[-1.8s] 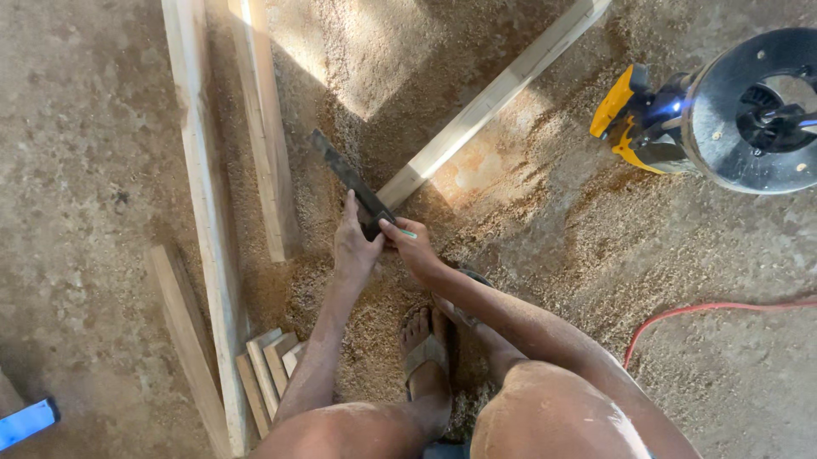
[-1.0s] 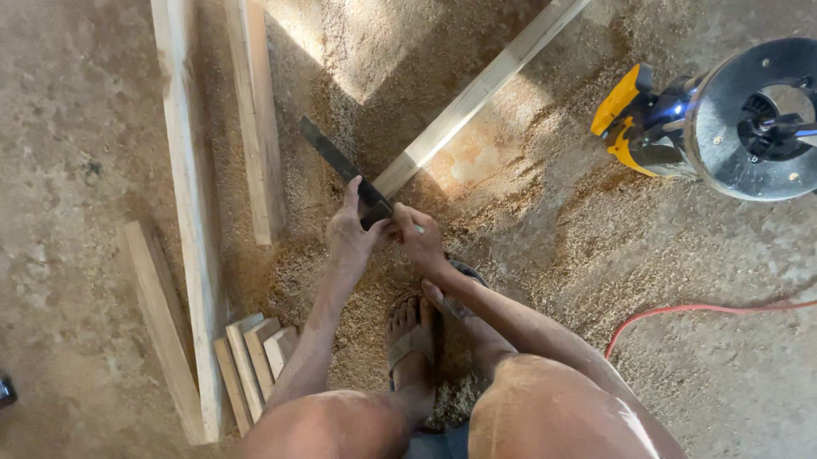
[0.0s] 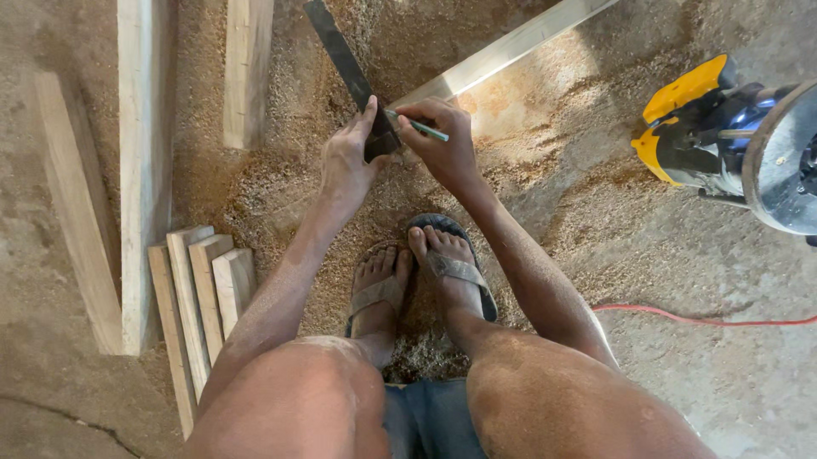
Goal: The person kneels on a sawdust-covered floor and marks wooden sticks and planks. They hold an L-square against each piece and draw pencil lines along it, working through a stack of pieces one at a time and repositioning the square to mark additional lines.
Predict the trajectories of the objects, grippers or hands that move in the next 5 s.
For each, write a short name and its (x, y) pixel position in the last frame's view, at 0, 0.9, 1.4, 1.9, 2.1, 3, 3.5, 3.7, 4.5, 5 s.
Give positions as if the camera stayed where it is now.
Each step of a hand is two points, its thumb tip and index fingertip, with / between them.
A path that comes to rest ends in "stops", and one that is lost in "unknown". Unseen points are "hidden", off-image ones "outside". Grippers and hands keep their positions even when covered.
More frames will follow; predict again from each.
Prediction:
dark metal L-square: (356, 84) (358, 87) (356, 81) (357, 84) (356, 88) (393, 67) stops
light green pencil: (423, 129) (441, 145) (421, 126) (437, 172) (405, 161) (445, 147) (445, 142) stops
pale wooden stick: (495, 56) (488, 63) (497, 55) (521, 39) (518, 41) (528, 34) (530, 27) (526, 27) (528, 24) (521, 28)
left hand: (388, 162)/(371, 95) (388, 162)/(370, 96) (386, 162)/(373, 94) (386, 159)/(367, 94) (378, 156)/(366, 92) (414, 143)/(400, 71) (417, 140)/(402, 69) stops
right hand: (402, 120)/(400, 110) (418, 139)/(416, 135) (399, 119)/(398, 111) (414, 153)/(403, 155) (380, 137)/(374, 155) (421, 121)/(409, 134) stops

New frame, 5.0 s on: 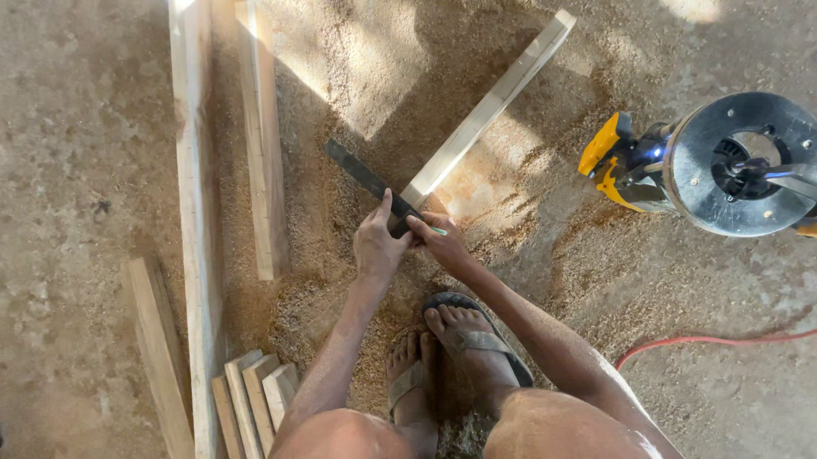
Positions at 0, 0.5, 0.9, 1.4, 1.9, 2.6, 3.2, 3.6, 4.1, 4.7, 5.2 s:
dark metal L-square: (374, 186) (374, 188) (377, 185) (375, 185) (376, 186) (376, 187) (377, 187) (428, 179) (394, 206) (382, 187) (381, 184)
light green pencil: (435, 229) (436, 230) (454, 226) (439, 201) (443, 209) (436, 199) (438, 230) (485, 240) (451, 250) (438, 232) (429, 227)
left hand: (414, 233)/(384, 188) (415, 234)/(384, 189) (414, 231)/(387, 190) (415, 232)/(388, 190) (417, 234)/(389, 191) (419, 237)/(389, 192) (418, 235)/(386, 190) (401, 242)/(375, 203) (388, 251)/(370, 211) (418, 238)/(397, 193) (415, 231)/(394, 189)
right hand: (410, 217)/(404, 229) (409, 217)/(405, 231) (438, 208)/(424, 221) (417, 201)/(415, 197) (422, 208)/(419, 207) (415, 200)/(411, 197) (413, 218)/(410, 228) (458, 223)/(455, 229) (427, 234)/(419, 244) (417, 216)/(410, 229) (410, 214)/(406, 226)

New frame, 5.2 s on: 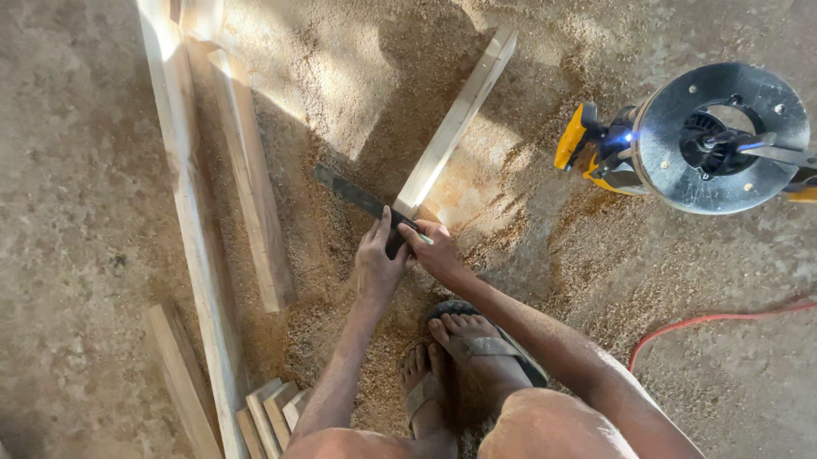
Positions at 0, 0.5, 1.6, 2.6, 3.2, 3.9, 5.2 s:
dark metal L-square: (369, 203) (369, 206) (370, 204) (371, 204) (372, 205) (372, 202) (414, 188)
light green pencil: (423, 237) (420, 237) (431, 210) (430, 201) (435, 213) (422, 205) (482, 227)
left hand: (409, 243)/(382, 205) (408, 246)/(382, 210) (413, 245)/(384, 208) (416, 248)/(387, 208) (416, 245)/(388, 208) (417, 245)/(388, 207) (390, 258)/(377, 232)
right hand: (402, 227)/(401, 239) (402, 229)/(402, 241) (409, 212)/(404, 203) (410, 207)/(406, 204) (413, 218)/(411, 213) (401, 210)/(399, 203) (454, 219)/(451, 223)

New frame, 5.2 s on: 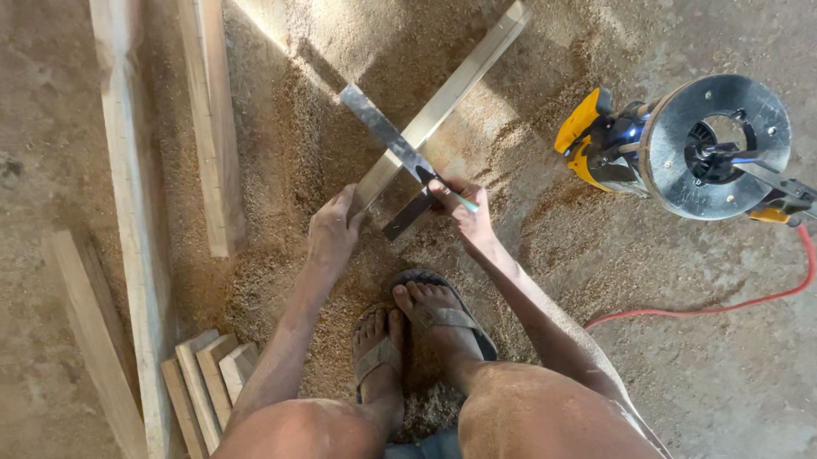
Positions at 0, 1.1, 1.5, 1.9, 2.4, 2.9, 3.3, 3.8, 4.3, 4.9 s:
dark metal L-square: (398, 145) (352, 153) stops
light green pencil: (461, 199) (410, 203) (408, 203) (409, 201) (405, 198) (406, 197) (447, 198) (413, 169) (418, 167) (437, 184)
pale wooden stick: (430, 117) (403, 152) (402, 151) (401, 151) (400, 153) (400, 153) stops
left hand: (359, 216)/(350, 186) (389, 209)/(360, 160) (388, 210)/(355, 162) (383, 208)/(357, 158) (382, 211)/(357, 160) (385, 210)/(358, 158) (390, 208)/(358, 158) (385, 210)/(361, 157) (392, 211)/(362, 160) (399, 201)/(363, 162)
right hand: (435, 186)/(430, 190) (385, 187)/(379, 195) (382, 188)/(375, 198) (384, 185)/(377, 196) (384, 186)/(380, 191) (383, 186)/(378, 192) (424, 178)/(412, 173) (392, 169)/(390, 164) (395, 165)/(391, 156) (409, 176)/(402, 172)

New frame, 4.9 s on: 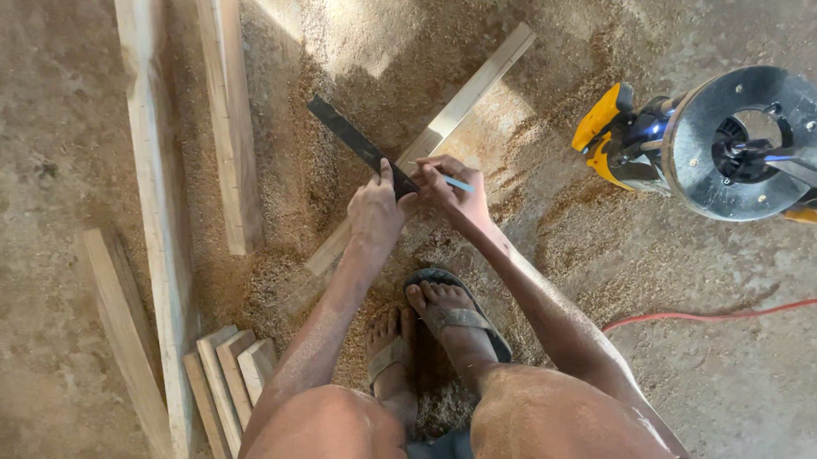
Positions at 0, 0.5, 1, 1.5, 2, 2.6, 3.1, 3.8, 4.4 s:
dark metal L-square: (368, 150) (365, 150) (369, 152) (367, 152) (368, 151) (453, 134) (391, 157) (375, 148) (371, 148)
light green pencil: (452, 181) (427, 169) (451, 192) (429, 169) (448, 205) (515, 194) (457, 204) (444, 202) (437, 197)
pale wooden stick: (421, 148) (422, 146) (421, 151) (421, 149) (423, 149) (421, 151) (411, 162) stops
left hand: (414, 199)/(378, 160) (413, 197)/(377, 158) (415, 197)/(380, 157) (415, 199)/(378, 158) (414, 197)/(379, 158) (391, 208)/(374, 173) (382, 222)/(367, 177) (415, 206)/(389, 156) (415, 206)/(385, 155)
right hand: (423, 173)/(417, 169) (405, 168)/(402, 163) (430, 186)/(429, 184) (405, 167)/(401, 163) (424, 187)/(414, 202) (489, 170)/(479, 177) (432, 183)/(419, 194) (420, 180)/(410, 192) (413, 180)/(405, 192)

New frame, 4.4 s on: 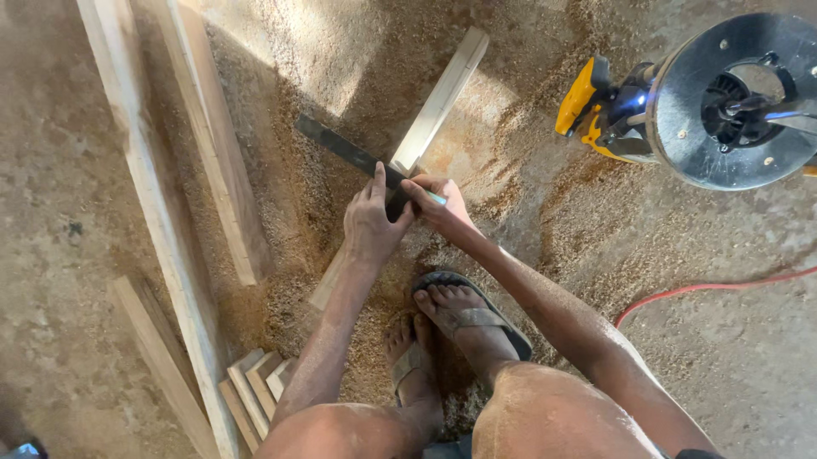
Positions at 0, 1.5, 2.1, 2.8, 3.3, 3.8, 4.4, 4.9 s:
dark metal L-square: (359, 158) (364, 157) (364, 156) (368, 156) (365, 159) (394, 157) (377, 166) (372, 165)
light green pencil: (433, 196) (434, 149) (435, 160) (437, 158) (434, 205) (456, 208) (446, 216) (440, 211)
pale wooden stick: (400, 167) (402, 166) (404, 167) (404, 166) (400, 170) (397, 180) (383, 209) (384, 208)
left hand: (412, 208)/(375, 162) (421, 199)/(378, 161) (421, 200)/(379, 163) (423, 200)/(382, 160) (414, 208)/(375, 161) (383, 224)/(367, 199) (411, 231)/(381, 177) (413, 218)/(388, 174)
right hand: (405, 183)/(401, 195) (408, 162)/(405, 155) (411, 170)/(411, 164) (408, 163)/(406, 157) (407, 194)/(407, 202) (426, 192)/(425, 201) (415, 197)/(405, 207) (410, 191)/(402, 207)

